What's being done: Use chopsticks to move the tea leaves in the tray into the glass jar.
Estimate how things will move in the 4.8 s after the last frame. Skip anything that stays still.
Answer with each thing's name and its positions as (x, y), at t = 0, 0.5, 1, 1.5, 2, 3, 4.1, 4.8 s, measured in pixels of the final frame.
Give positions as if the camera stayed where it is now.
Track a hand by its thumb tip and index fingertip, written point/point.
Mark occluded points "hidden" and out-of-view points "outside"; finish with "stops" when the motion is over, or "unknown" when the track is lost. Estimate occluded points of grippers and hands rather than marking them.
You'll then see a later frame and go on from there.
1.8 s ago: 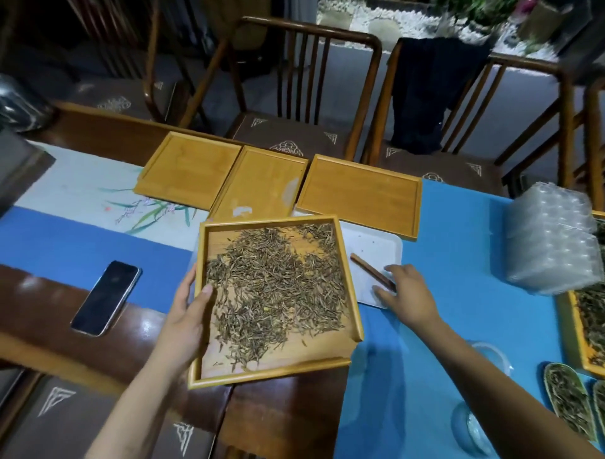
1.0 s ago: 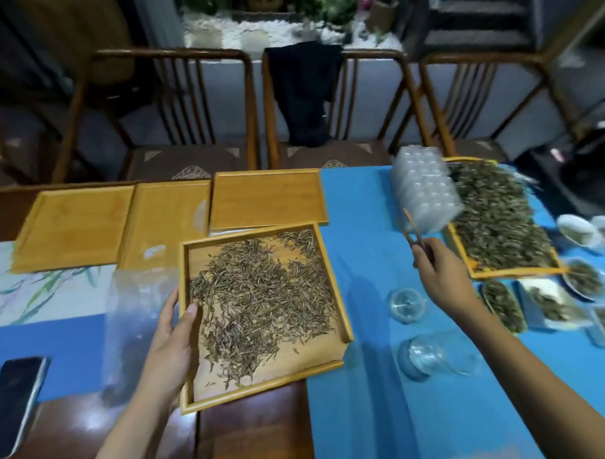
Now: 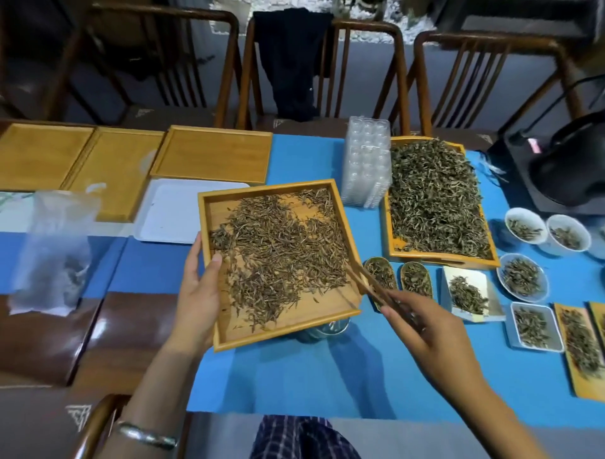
square wooden tea tray: (280, 261) (273, 260) (265, 249) stops
wooden chopstick tongs: (386, 298) (350, 282) (351, 301) (355, 309) (344, 318) (336, 216) (334, 263) (349, 295)
loose brown tea leaves: (277, 253) (269, 253) (260, 242) (262, 244) (260, 247) (258, 242) (257, 241) (257, 247)
left hand: (217, 252)/(203, 231) (211, 250)/(196, 228) (203, 236)/(190, 214) (206, 237)/(196, 212) (203, 241)/(193, 216) (201, 237)/(190, 213) (205, 236)/(194, 214) (205, 240)/(193, 215)
right hand: (385, 312)/(379, 296) (350, 292)/(357, 281) (350, 315)/(356, 301) (356, 324)/(360, 315) (346, 326)/(346, 316) (336, 220)/(341, 215) (336, 267)/(343, 273) (353, 305)/(355, 301)

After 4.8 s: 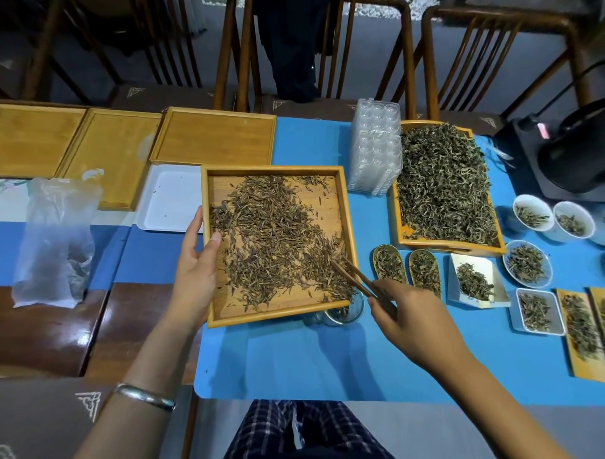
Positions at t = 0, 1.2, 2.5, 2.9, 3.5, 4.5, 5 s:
wooden chopstick tongs: (367, 287) (345, 294) (307, 282) (310, 285) (371, 307) (370, 309) (349, 307)
loose brown tea leaves: (272, 238) (266, 240) (266, 235) (262, 232) (265, 228) stops
right hand: (371, 297)/(372, 292) (349, 307)/(345, 285) (315, 293)/(313, 274) (320, 297)/(316, 278) (378, 322)/(372, 308) (376, 323)/(373, 312) (354, 321)/(352, 303)

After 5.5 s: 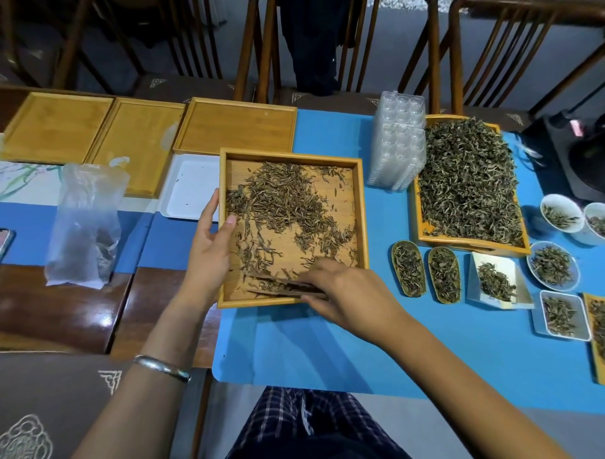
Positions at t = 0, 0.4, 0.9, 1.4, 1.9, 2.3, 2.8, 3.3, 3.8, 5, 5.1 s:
wooden chopstick tongs: (291, 289) (357, 289) (396, 296) (362, 230) (327, 226) (357, 275) (388, 306) (376, 294) (392, 307) (407, 312) (399, 303)
loose brown tea leaves: (285, 214) (284, 214) (286, 212) (286, 212) (286, 221) (303, 258) stops
right hand: (303, 294)/(294, 273) (370, 298)/(360, 280) (407, 305)/(398, 297) (373, 246)/(365, 229) (335, 240)/(332, 221) (370, 293)/(361, 270) (401, 325)/(390, 307) (393, 317)/(385, 294) (410, 334)/(400, 312) (423, 340)/(416, 317) (417, 331)/(410, 307)

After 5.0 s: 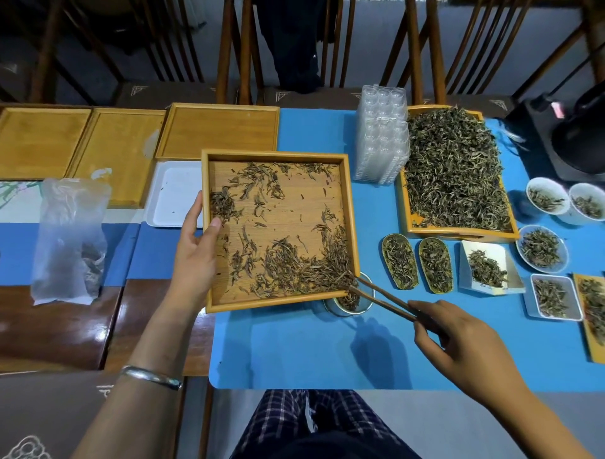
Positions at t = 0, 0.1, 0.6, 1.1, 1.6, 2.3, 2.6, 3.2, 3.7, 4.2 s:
wooden chopstick tongs: (397, 307) (389, 298) (385, 304) (372, 294) (390, 308) (360, 243) (360, 269) (388, 315) (385, 289) (348, 229)
loose brown tea leaves: (292, 263) (292, 263) (290, 263) (290, 264) (290, 264) (289, 266) (289, 264) (288, 265) (275, 261) (283, 264)
right hand: (415, 333)/(407, 311) (408, 325)/(399, 301) (405, 330)/(396, 307) (391, 320)/(382, 298) (407, 332)/(398, 312) (365, 256)/(369, 237) (370, 292)/(368, 277) (396, 341)/(395, 324) (396, 296)/(396, 295) (358, 241)/(356, 232)

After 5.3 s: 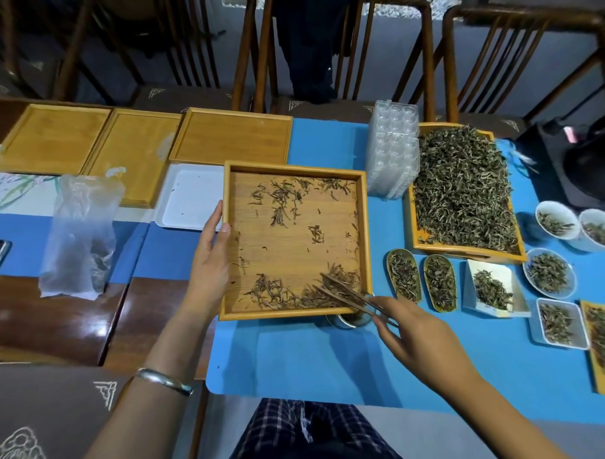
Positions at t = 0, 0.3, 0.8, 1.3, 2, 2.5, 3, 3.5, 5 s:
wooden chopstick tongs: (358, 300) (382, 302) (377, 310) (395, 321) (390, 320) (377, 296) (387, 314) (388, 301) (360, 201)
loose brown tea leaves: (307, 292) (309, 293) (305, 294) (303, 291) (290, 292) (292, 291) (289, 291) (295, 293) (299, 287)
right hand: (372, 321)/(367, 302) (396, 330)/(393, 308) (395, 337)/(389, 316) (413, 351)/(409, 332) (405, 337)/(399, 324) (392, 320)/(391, 303) (406, 341)/(404, 323) (409, 331)/(406, 313) (369, 218)/(376, 210)

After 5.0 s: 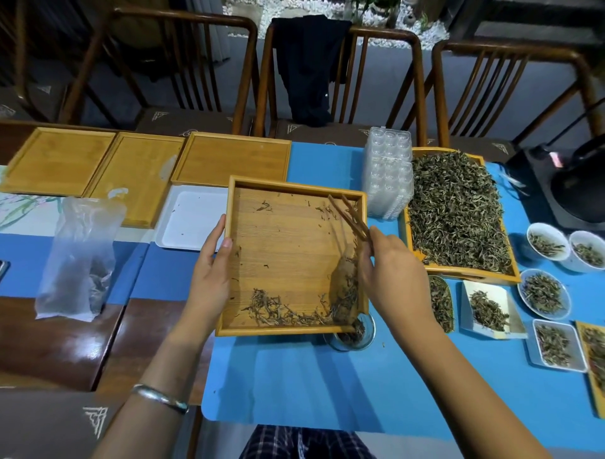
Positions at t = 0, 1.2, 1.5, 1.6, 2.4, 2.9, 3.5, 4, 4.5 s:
wooden chopstick tongs: (356, 225) (371, 308) (364, 240) (366, 240) (374, 324) (369, 264) (370, 338) (380, 358) (269, 307)
loose brown tea leaves: (298, 309) (305, 312) (304, 314) (305, 314) (297, 315) (296, 316) (291, 315) (288, 315) (268, 309)
right hand: (366, 241)/(372, 234) (376, 349)/(383, 326) (370, 258)/(375, 252) (373, 262)/(376, 256) (375, 362)/(382, 342) (380, 289)/(381, 282) (378, 367)/(382, 335) (382, 373)/(378, 354) (295, 326)/(290, 308)

